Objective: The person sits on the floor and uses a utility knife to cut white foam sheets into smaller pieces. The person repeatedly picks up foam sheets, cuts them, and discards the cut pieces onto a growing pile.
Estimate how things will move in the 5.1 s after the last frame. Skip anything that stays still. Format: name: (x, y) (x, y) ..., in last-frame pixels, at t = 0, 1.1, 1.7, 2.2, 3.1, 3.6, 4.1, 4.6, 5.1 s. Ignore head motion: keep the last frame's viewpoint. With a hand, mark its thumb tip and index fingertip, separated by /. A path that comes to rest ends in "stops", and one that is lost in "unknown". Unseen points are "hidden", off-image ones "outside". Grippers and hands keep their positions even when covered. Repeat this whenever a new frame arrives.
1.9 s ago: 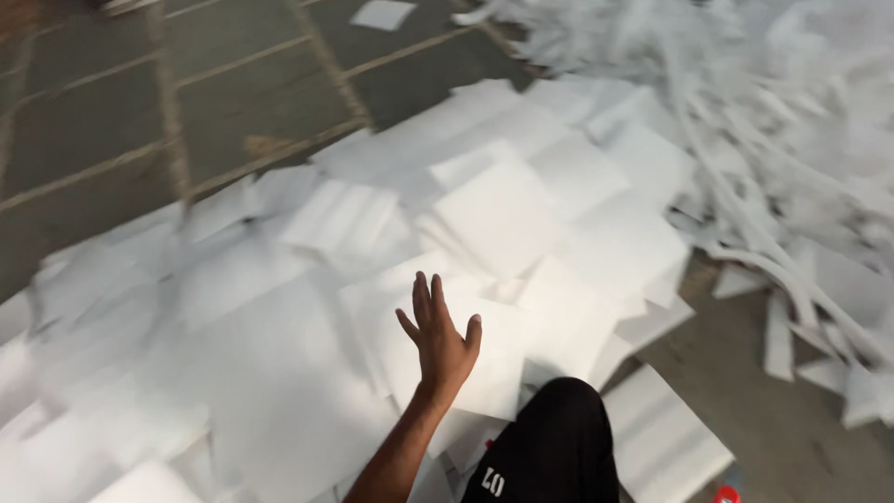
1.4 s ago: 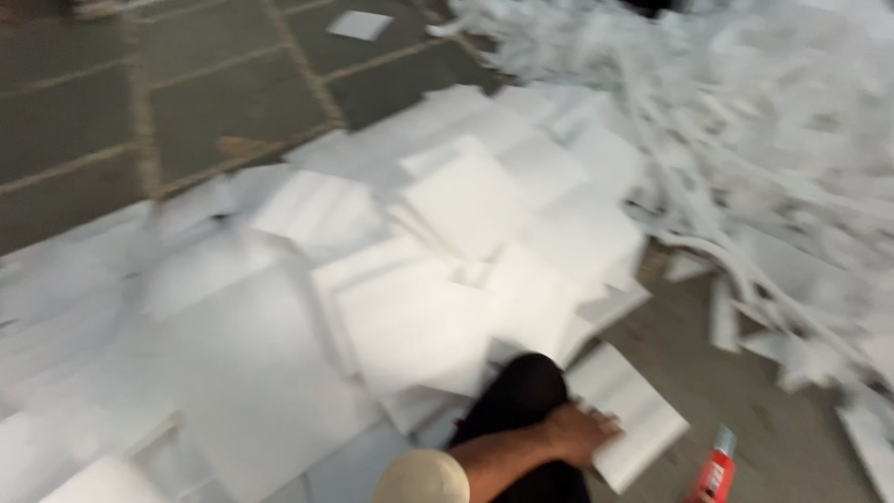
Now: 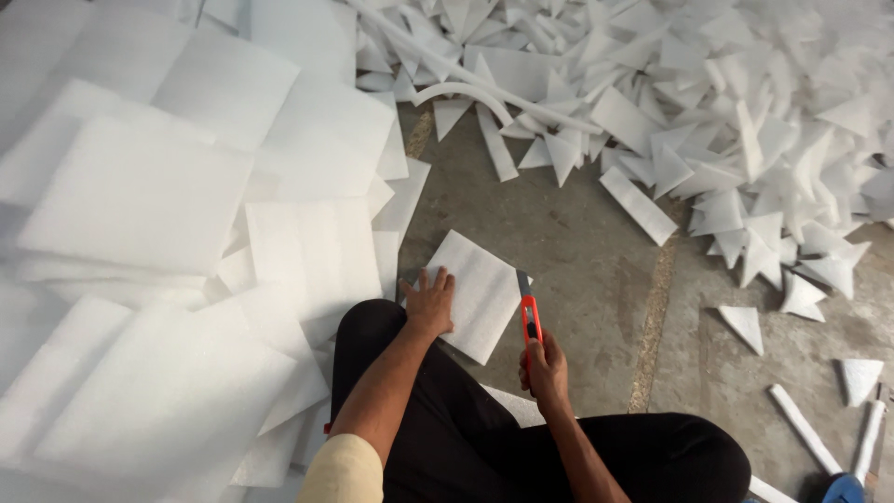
orange utility knife: (531, 321) (523, 330) (519, 315) (533, 316) (479, 269) (464, 243) (462, 239) (490, 347) (551, 325)
small white foam square: (472, 295) (475, 290) (483, 279) (484, 296) (466, 286) stops
left hand: (451, 332)/(451, 276) (453, 328)/(454, 269) (466, 317)/(468, 265) (464, 333)/(462, 272) (451, 324)/(452, 258) (455, 323)/(453, 257) (456, 323)/(454, 258) (456, 320)/(452, 254) (449, 321)/(446, 260)
right hand: (535, 340)/(529, 329) (528, 334)/(519, 353) (523, 325)/(517, 336) (537, 336)/(527, 331) (486, 304)/(487, 265) (473, 283)/(470, 243) (469, 274)/(467, 235) (501, 384)/(492, 339) (555, 350)/(552, 337)

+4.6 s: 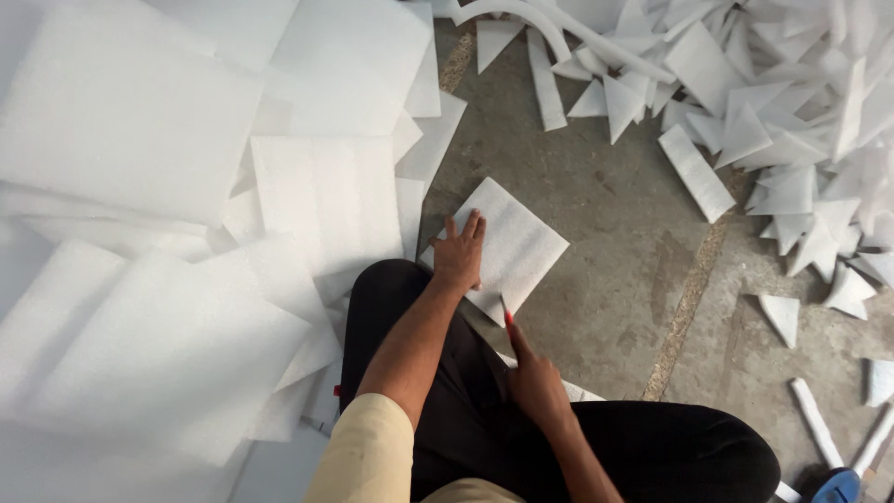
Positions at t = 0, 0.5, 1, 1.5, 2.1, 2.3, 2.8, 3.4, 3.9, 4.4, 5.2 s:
orange utility knife: (511, 326) (580, 310) (605, 251) (628, 244) (546, 221) (637, 254) (628, 258) (647, 249) (660, 255) (571, 197) (554, 220)
small white foam square: (496, 250) (491, 253) (481, 265) (491, 271) (488, 273) (486, 273) (482, 254) (500, 248) (487, 247) (490, 236) (480, 242)
left hand: (476, 289)/(482, 217) (468, 288)/(473, 222) (471, 309)/(462, 239) (481, 321)/(469, 244) (478, 322)/(468, 246) (478, 322)/(465, 245) (474, 302)/(464, 231) (483, 264)/(475, 212) (466, 252)/(464, 217) (461, 252)/(464, 225) (468, 297)/(462, 221)
right hand: (518, 367)/(515, 318) (582, 338)/(579, 323) (606, 270)/(594, 270) (627, 258)/(617, 266) (555, 248)/(557, 225) (632, 262)/(631, 257) (618, 284)/(627, 272) (625, 265)/(643, 252) (649, 252)/(642, 259) (578, 211)/(580, 193) (541, 243)/(545, 217)

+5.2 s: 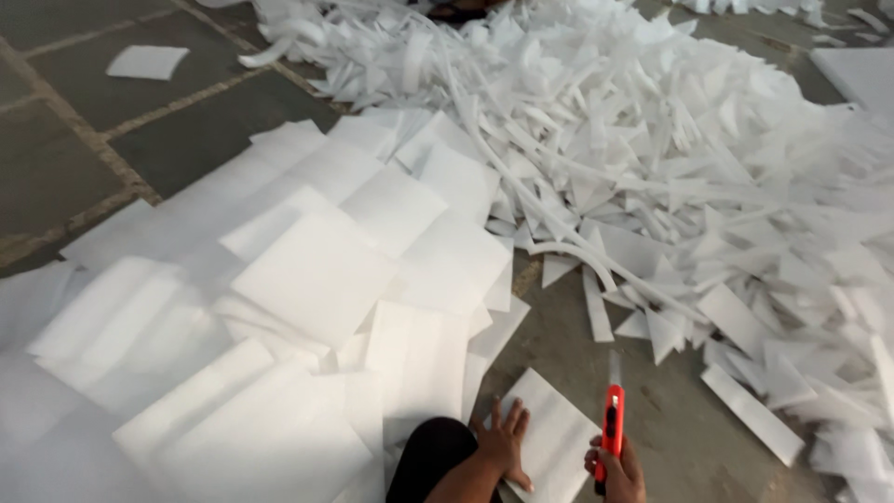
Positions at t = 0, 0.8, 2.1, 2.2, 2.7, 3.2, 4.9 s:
orange utility knife: (613, 422) outside outside outside outside outside hidden
small white foam square: (542, 436) (565, 431) (557, 441) stops
left hand: (527, 494)/(525, 412) (538, 481)/(531, 450) (538, 472)/(531, 451) (537, 473)/(531, 452) (538, 474)/(532, 449) (538, 472)/(532, 449) (542, 465)/(538, 447)
right hand: (601, 443)/(604, 418) outside outside outside outside outside unknown

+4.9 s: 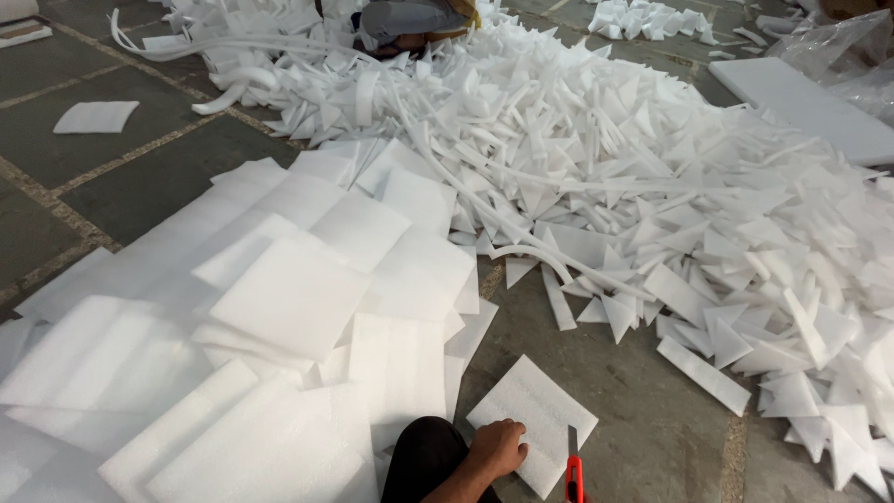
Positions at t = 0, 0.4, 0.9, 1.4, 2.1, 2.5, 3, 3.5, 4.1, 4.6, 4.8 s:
orange utility knife: hidden (586, 482) (580, 487) (570, 476) (568, 485) (571, 480) (556, 460) (557, 454) (540, 399) (535, 380) (531, 375)
left hand: (525, 448)/(519, 433) (521, 399)/(516, 386) (546, 365)/(546, 378) (510, 418)/(502, 387) (510, 424)/(508, 391) (512, 436)/(510, 399) (521, 461)/(517, 406) stops

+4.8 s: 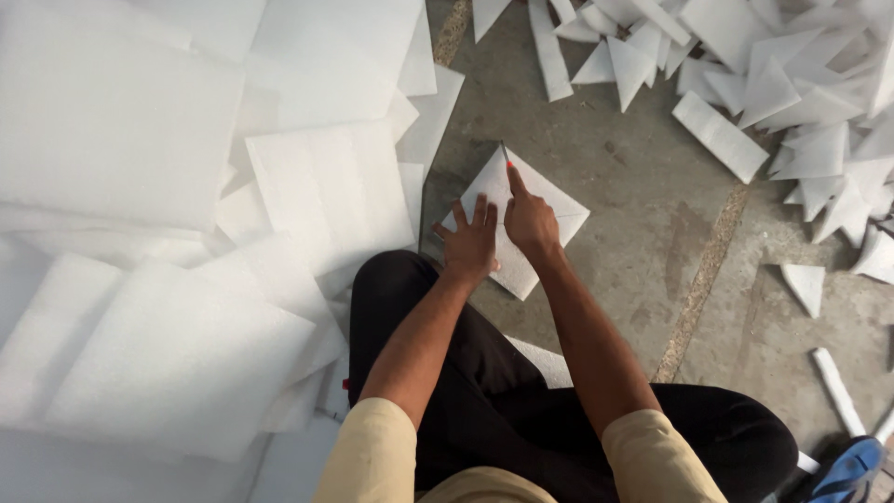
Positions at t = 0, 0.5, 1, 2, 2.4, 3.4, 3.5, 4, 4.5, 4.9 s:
orange utility knife: (510, 169) (527, 289) (537, 284) (519, 194) (530, 311) (532, 200) (531, 200) (523, 200) (554, 306) (576, 252)
small white foam square: (513, 221) (516, 218) (520, 214) (515, 218) (514, 219) (521, 220) (522, 222) (516, 210) (519, 215) (531, 242)
left hand: (496, 268)/(491, 204) (498, 268)/(494, 203) (506, 261)/(494, 209) (503, 263)/(495, 201) (499, 260)/(493, 203) (504, 245)/(508, 201) (502, 237)/(509, 200) (503, 244)/(503, 195) (503, 245)/(509, 202) (498, 248)/(494, 218)
right hand: (513, 203)/(515, 163) (534, 324)/(532, 282) (540, 317)/(546, 279) (521, 227)/(524, 190) (536, 343)/(535, 300) (530, 235)/(538, 194) (529, 230)/(536, 190) (525, 231)/(527, 195) (554, 330)/(569, 301) (569, 271)/(585, 254)

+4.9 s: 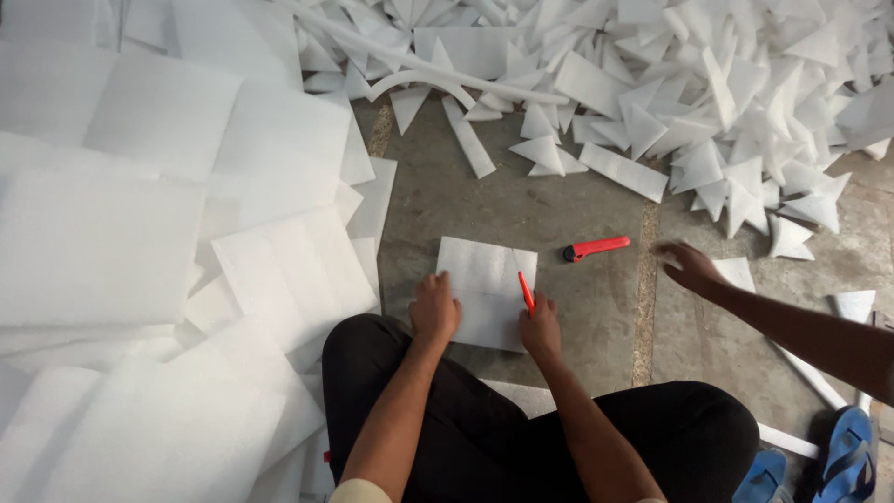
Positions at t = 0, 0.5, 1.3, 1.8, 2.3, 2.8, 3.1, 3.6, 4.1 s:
orange utility knife: (527, 292) (510, 286) (493, 351) (504, 332) (553, 309) (513, 334) (571, 306) (485, 408) (686, 227)
small white foam square: (485, 292) (482, 296) (488, 319) (491, 345) (467, 334) (495, 393) (513, 398) hidden hidden
white foam sheet: (293, 277) (293, 277) (293, 277) (293, 277) (293, 277) (293, 277) (293, 277) (293, 277) (378, 202)
white foam triangle: hidden hidden hidden hidden (528, 347) (542, 410) (529, 428) (507, 456) (598, 220)
left hand: (455, 304)/(445, 277) (485, 292)/(471, 275) (472, 311)/(469, 296) (493, 367)/(491, 331) (457, 332)/(460, 310) (491, 365)/(499, 347) (528, 388)/(521, 335) (422, 135)/(391, 77) (337, 188)/(315, 169)
right hand: (525, 311)/(535, 292) (503, 299)/(499, 289) (491, 361)/(497, 341) (500, 363)/(506, 331) (536, 327)/(553, 316) (507, 362)/(499, 337) (554, 312)/(548, 310) (492, 446)/(486, 405) (654, 247)/(665, 245)

